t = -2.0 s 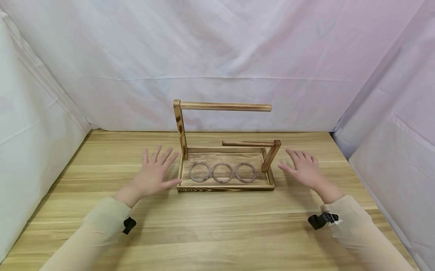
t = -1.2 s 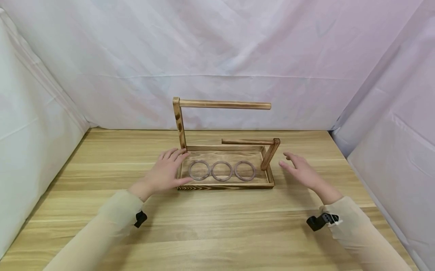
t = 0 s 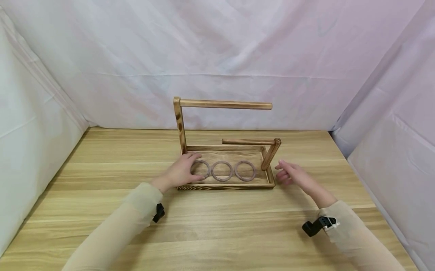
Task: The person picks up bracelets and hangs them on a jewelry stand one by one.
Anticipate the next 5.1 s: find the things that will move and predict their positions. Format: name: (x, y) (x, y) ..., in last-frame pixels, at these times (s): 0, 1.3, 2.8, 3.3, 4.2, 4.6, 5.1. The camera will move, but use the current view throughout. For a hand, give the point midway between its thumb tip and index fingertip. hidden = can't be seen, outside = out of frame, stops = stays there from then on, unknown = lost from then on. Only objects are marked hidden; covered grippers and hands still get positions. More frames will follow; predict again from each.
translucent lilac bangle: (200, 170) (200, 170) (201, 167) (203, 163) (207, 158) stops
left hand: (203, 167) (207, 169) (209, 166) (211, 164) (213, 159) (213, 157) (213, 154)
right hand: (279, 165) (271, 175) stops

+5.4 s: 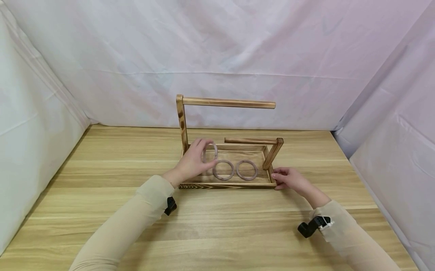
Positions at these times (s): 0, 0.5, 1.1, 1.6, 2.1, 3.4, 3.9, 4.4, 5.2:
translucent lilac bangle: (209, 152) (211, 150) (212, 148) (215, 146) (216, 145) (225, 142) (230, 141) (235, 140) (242, 140)
left hand: (216, 152) (217, 149) (218, 148) (220, 146) (221, 144) (231, 141) (236, 140) (241, 140) (247, 139)

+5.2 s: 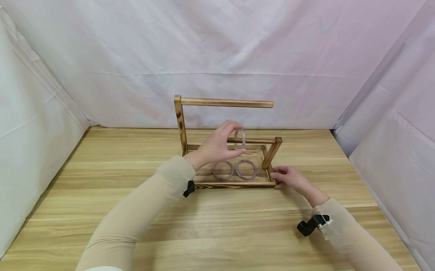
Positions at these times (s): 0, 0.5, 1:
translucent lilac bangle: (240, 139) (246, 139) (250, 140)
left hand: (245, 139) (251, 140) (256, 141)

